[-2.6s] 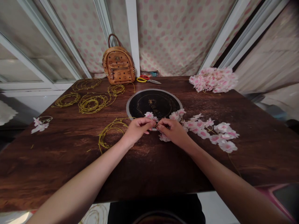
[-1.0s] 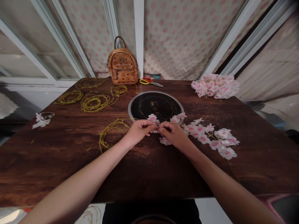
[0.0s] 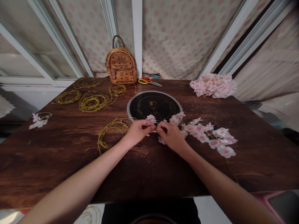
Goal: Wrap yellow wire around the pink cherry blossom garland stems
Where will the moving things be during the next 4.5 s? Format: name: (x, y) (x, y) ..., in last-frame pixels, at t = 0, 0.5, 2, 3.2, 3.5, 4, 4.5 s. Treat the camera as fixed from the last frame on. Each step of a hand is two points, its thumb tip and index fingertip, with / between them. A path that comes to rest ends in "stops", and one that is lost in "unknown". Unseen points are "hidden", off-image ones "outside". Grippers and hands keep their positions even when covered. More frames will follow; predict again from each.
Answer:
pink cherry blossom garland: (192, 129) (191, 129) (194, 129) (196, 130) (196, 132) (197, 132) (194, 131)
left hand: (156, 128)/(156, 130) (156, 129)/(155, 130) (155, 127)/(155, 128) (157, 126)/(157, 124) (156, 124)/(155, 125) (157, 123)/(156, 123) (150, 115)/(148, 116)
right hand: (159, 128)/(159, 133) (159, 129)/(160, 134) (160, 129)/(159, 131) (160, 127)/(158, 130) (158, 126)/(157, 129) (161, 125)/(158, 127) (165, 127)/(159, 123)

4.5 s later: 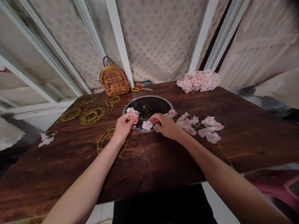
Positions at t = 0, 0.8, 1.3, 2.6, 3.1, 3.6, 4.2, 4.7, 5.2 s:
pink cherry blossom garland: (181, 123) (177, 123) (166, 125) (172, 115) (169, 115) (170, 116) (172, 114) stops
left hand: (140, 116)/(139, 117) (137, 118)/(137, 119) (129, 115)/(129, 115) (146, 127)/(146, 130) (145, 127)/(145, 129) (144, 126)/(144, 128) (143, 123)/(142, 125) (143, 121)/(142, 123) (142, 119)/(142, 121)
right hand: (157, 125)/(151, 122) (158, 126)/(153, 131) (179, 121)/(182, 124) (145, 155)/(143, 161) unknown

